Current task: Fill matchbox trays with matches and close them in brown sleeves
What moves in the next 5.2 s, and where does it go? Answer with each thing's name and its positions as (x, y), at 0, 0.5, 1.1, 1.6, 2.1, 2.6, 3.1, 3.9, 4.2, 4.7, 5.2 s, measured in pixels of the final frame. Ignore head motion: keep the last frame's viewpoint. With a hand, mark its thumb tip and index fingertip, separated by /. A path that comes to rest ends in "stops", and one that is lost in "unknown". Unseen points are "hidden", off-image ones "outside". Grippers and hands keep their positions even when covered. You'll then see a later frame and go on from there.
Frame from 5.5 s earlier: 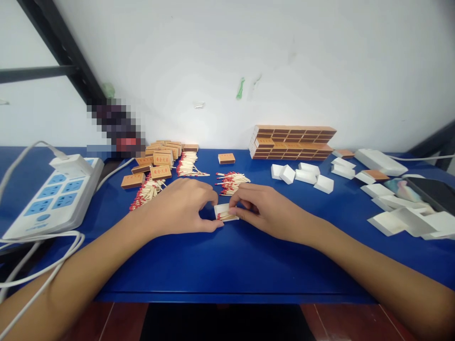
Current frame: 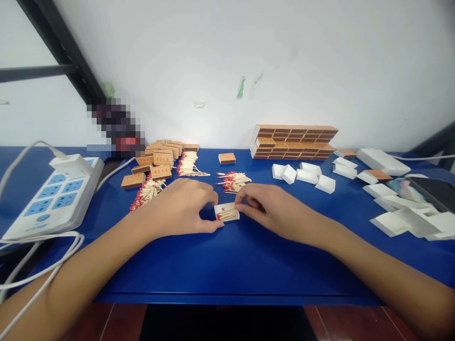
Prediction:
red-tipped match: hidden (245, 191) (257, 191) (257, 191) (257, 191) (261, 193) (263, 196) (237, 211) (241, 211) hidden hidden
red-tipped match: hidden hidden (259, 180) (253, 185) (251, 187) (251, 187) (251, 187) hidden hidden hidden hidden
right hand: (239, 206)/(240, 209) (249, 193)/(257, 193) (264, 184)/(274, 188) (262, 185)/(263, 186) (267, 182)/(271, 186) (264, 191)/(256, 189) (263, 193)/(267, 195) (236, 209)/(241, 212) (238, 209)/(243, 213) (240, 200)/(247, 204) (240, 194)/(246, 200)

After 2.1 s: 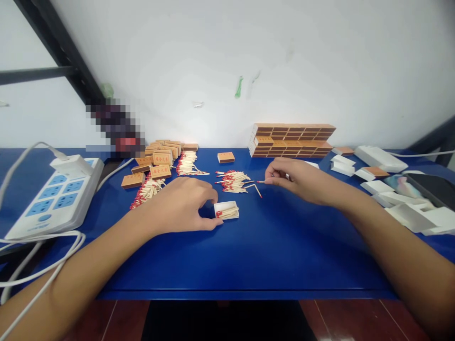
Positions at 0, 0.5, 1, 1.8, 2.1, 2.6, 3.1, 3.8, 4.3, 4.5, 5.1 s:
red-tipped match: (258, 190) (257, 191) (260, 193) (233, 207) (238, 207) hidden hidden hidden hidden hidden hidden
red-tipped match: hidden hidden hidden hidden hidden hidden (231, 194) (239, 200) (236, 201) (238, 196) hidden
right hand: (264, 180)/(269, 185) (262, 190)/(255, 188) (261, 191)/(265, 193) (234, 207)/(239, 210) (237, 207)/(241, 211) (238, 199)/(245, 203) (238, 193)/(245, 198) (251, 189)/(256, 195) (243, 198)/(246, 202) (245, 193)/(251, 198) (246, 191)/(250, 192)

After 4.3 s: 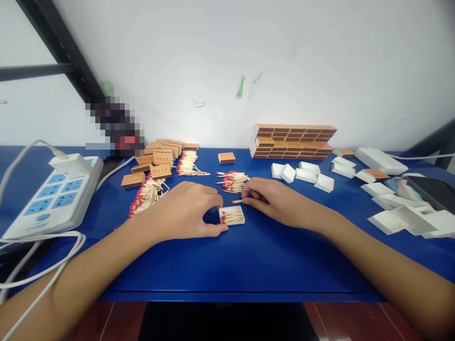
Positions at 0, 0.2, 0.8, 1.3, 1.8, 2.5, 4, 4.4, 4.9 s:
red-tipped match: hidden hidden (241, 191) (244, 197) (247, 198) (246, 194) hidden hidden hidden
left hand: (226, 225)/(215, 216) (225, 223)/(215, 214) (225, 223)/(215, 212) (225, 221)/(215, 212) (224, 223)/(214, 213) (225, 221)/(215, 213) (227, 219)/(216, 212) (226, 219)/(216, 212) (224, 216)/(215, 209)
right hand: (244, 198)/(248, 203) (246, 194)/(252, 199) (248, 191)/(251, 192) (251, 189)/(256, 194) (259, 191)/(266, 196) (253, 191)/(256, 196) (260, 183)/(263, 188) (258, 183)/(260, 186) (235, 194)/(239, 198)

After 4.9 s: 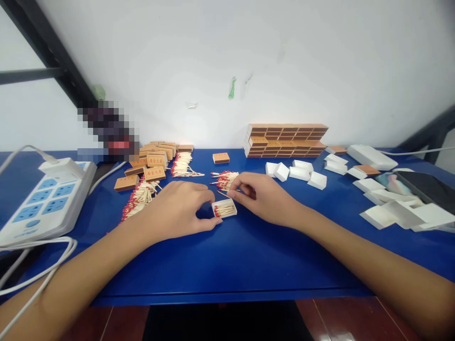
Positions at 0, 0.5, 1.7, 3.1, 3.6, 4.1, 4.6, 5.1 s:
red-tipped match: hidden hidden hidden hidden (230, 195) (228, 196) (227, 198) (223, 204)
right hand: (229, 195)/(233, 199) (233, 193)/(236, 194) (239, 190)/(245, 193) (239, 187)/(241, 190) (237, 196)/(241, 199) (236, 193)/(239, 196) (236, 196)/(239, 200) (233, 203)/(235, 206)

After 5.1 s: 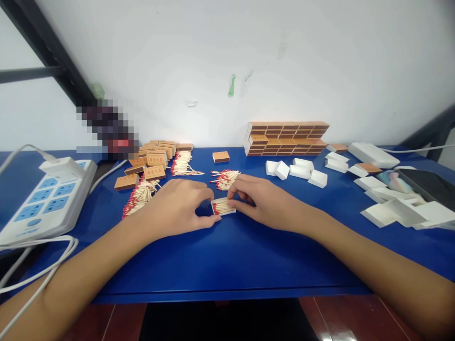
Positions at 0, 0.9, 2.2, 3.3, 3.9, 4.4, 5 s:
red-tipped match: hidden (226, 192) (224, 196) (225, 203) hidden hidden hidden
red-tipped match: hidden hidden hidden hidden (234, 195) (230, 193) (225, 205)
right hand: (233, 201)/(235, 204) (236, 190)/(238, 194) (235, 192)/(238, 196) (234, 199)/(237, 205) (241, 189)/(239, 192) (238, 191)/(241, 190) (232, 202)/(235, 208)

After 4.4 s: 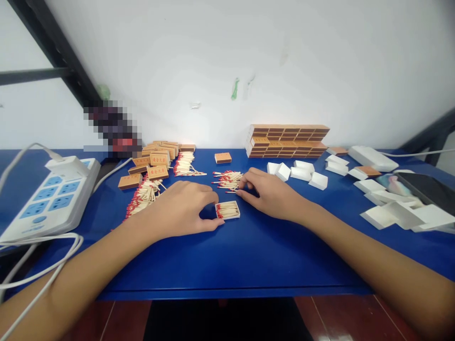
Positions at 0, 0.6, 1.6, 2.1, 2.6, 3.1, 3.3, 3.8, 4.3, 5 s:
red-tipped match: (232, 192) (227, 204) hidden hidden hidden hidden hidden hidden hidden hidden
red-tipped match: hidden hidden (225, 190) (224, 192) (227, 200) hidden hidden hidden hidden hidden
red-tipped match: hidden hidden hidden hidden hidden (234, 188) (234, 190) (230, 192) (230, 193) (227, 205)
right hand: (240, 191)/(243, 190) (235, 201)/(238, 207) (232, 190)/(235, 190) (234, 191)/(235, 194) (238, 195)/(239, 202) (239, 188)/(244, 190) (238, 188)/(242, 192) (239, 190)/(243, 194) (237, 194)/(240, 197) (235, 205)/(240, 210)

